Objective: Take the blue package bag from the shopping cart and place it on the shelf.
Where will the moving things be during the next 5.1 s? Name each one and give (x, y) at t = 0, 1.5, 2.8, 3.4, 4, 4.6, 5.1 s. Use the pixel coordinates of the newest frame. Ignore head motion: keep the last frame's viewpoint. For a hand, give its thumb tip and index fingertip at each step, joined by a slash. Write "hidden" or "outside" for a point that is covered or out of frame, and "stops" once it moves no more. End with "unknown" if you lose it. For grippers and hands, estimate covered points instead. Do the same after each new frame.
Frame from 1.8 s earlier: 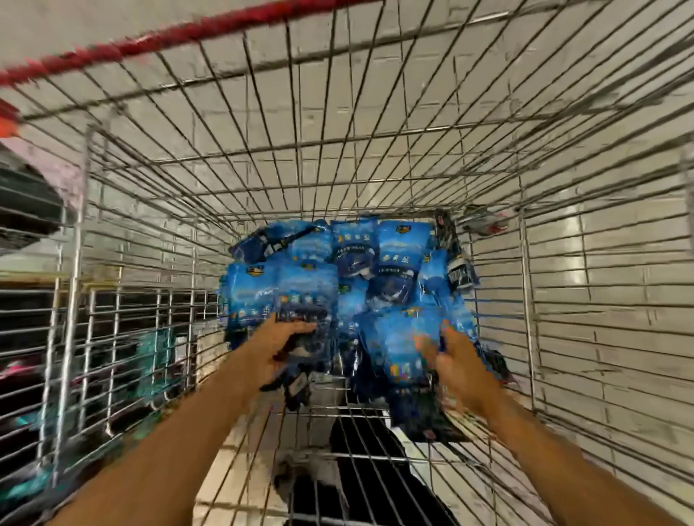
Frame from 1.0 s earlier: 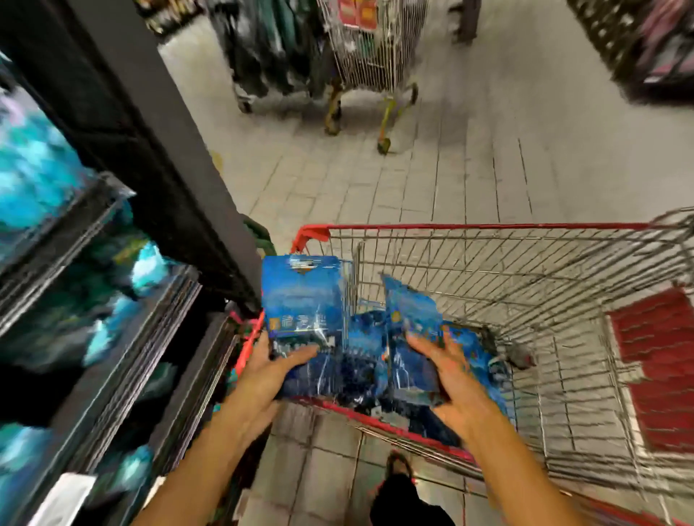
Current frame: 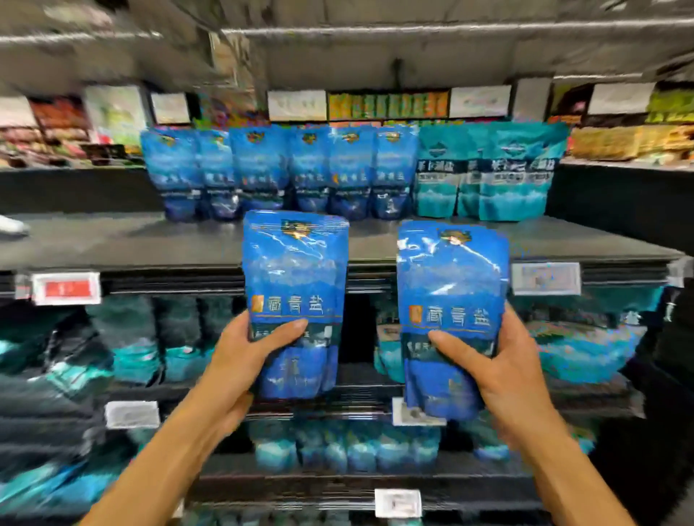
blue salt bag: (295, 304) (168, 178) stops
blue salt bag: (450, 318) (207, 176) stops
left hand: (304, 329)/(303, 310) (174, 214)/(169, 209) (210, 196)/(205, 201) (520, 402)/(514, 407) outside outside outside
right hand: (434, 338)/(449, 299) (207, 208)/(238, 199) (324, 201)/(325, 197) (669, 492)/(664, 486) unknown

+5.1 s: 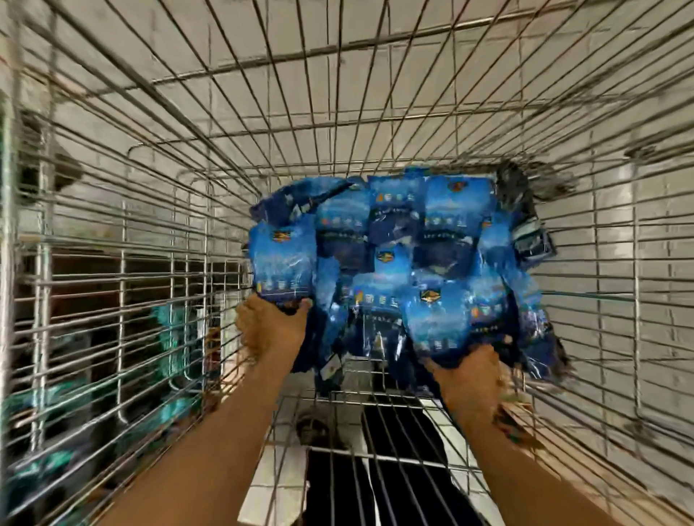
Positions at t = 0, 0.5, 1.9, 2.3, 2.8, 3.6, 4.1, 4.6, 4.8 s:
blue salt bag: (283, 271) (300, 289) hidden hidden hidden hidden hidden hidden hidden
left hand: (309, 301)/(256, 301) (329, 312)/(307, 300) unknown
right hand: (422, 359)/(472, 352) (416, 371)/(434, 354) unknown

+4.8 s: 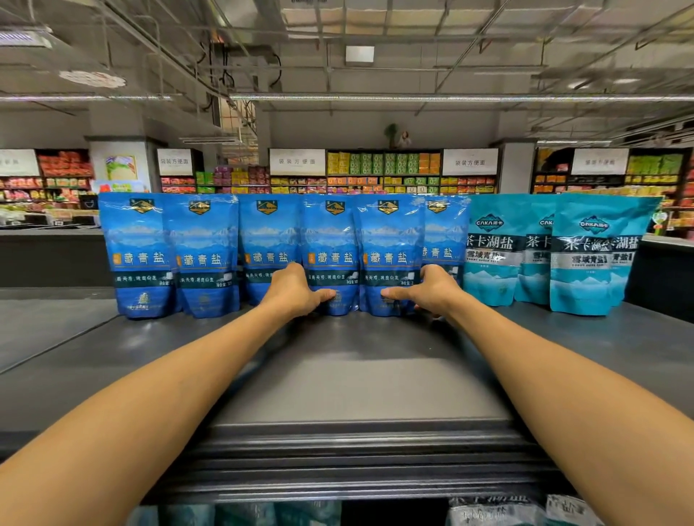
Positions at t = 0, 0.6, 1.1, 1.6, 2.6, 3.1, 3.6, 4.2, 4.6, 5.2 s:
blue salt bag: hidden hidden hidden hidden hidden hidden hidden hidden outside (235, 272)
blue salt bag: hidden hidden hidden hidden hidden hidden hidden hidden outside (480, 261)
left hand: (336, 291)/(307, 290) (342, 274)/(334, 275) outside unknown
right hand: (379, 290)/(405, 289) (475, 295)/(484, 288) outside unknown

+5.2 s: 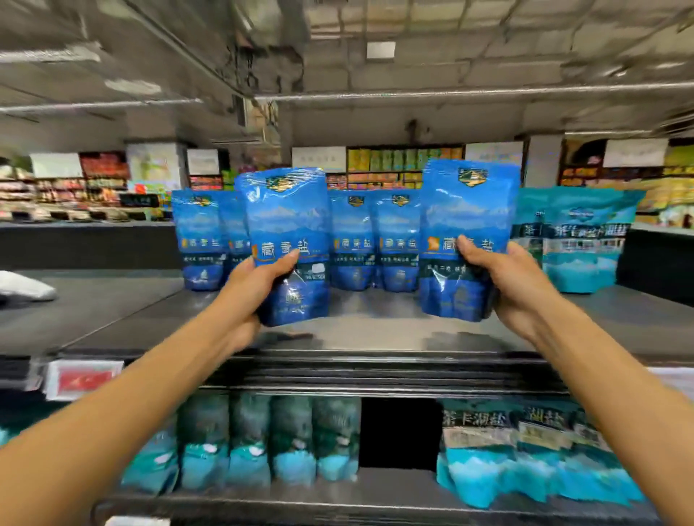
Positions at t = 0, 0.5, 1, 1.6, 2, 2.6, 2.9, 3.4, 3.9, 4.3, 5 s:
blue salt bag: (286, 245) (299, 242) (301, 242) (297, 240) (298, 239) (306, 234) stops
blue salt bag: (466, 240) (475, 244) (458, 242) (452, 240) stops
left hand: (298, 256)/(303, 252) (306, 247)/(305, 249) (309, 273)/(280, 261) (305, 273)/(273, 267) (301, 262)/(270, 268) (395, 261)/(390, 274) (599, 378)/(599, 390) outside unknown
right hand: (455, 244)/(451, 237) (465, 246)/(466, 242) (448, 273)/(460, 267) (443, 270)/(451, 266) (441, 264)/(455, 266) (514, 259)/(518, 259) outside unknown

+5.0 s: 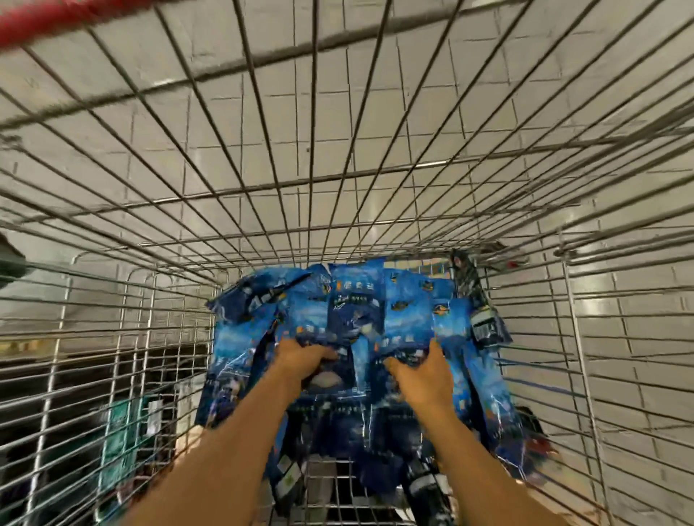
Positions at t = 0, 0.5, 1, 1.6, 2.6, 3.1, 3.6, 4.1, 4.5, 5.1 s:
blue salt bag: (321, 343) (201, 477) hidden hidden hidden hidden hidden hidden hidden hidden
blue salt bag: (407, 342) (449, 518) hidden hidden hidden hidden hidden hidden hidden hidden
left hand: (336, 358)/(319, 355) outside/(200, 446) unknown
right hand: (386, 358)/(425, 336) (412, 518)/(471, 415) unknown

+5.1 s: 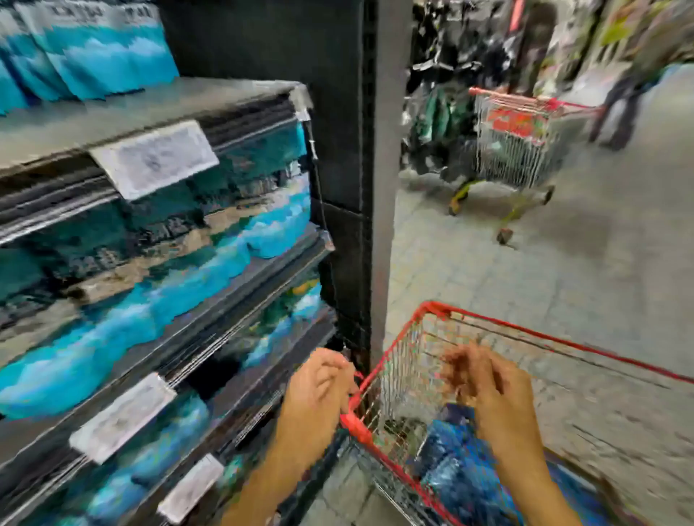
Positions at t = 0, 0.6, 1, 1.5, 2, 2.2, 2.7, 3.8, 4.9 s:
blue salt bag: hidden (526, 462) (526, 462) (525, 463) (525, 468) (528, 474) (543, 442) (173, 331) hidden
blue salt bag: hidden hidden outside outside outside outside (575, 477) (370, 283) outside
left hand: (345, 374)/(347, 378) (508, 446)/(510, 453) (498, 459)/(498, 463) (525, 462)/(506, 455) (528, 486)/(515, 472) (528, 491)/(522, 474) (550, 448)/(530, 420) (188, 339)/(184, 304) unknown
right hand: (464, 351)/(442, 362) (642, 492)/(620, 497) outside outside outside outside (613, 432)/(595, 454) (374, 315)/(364, 282) outside

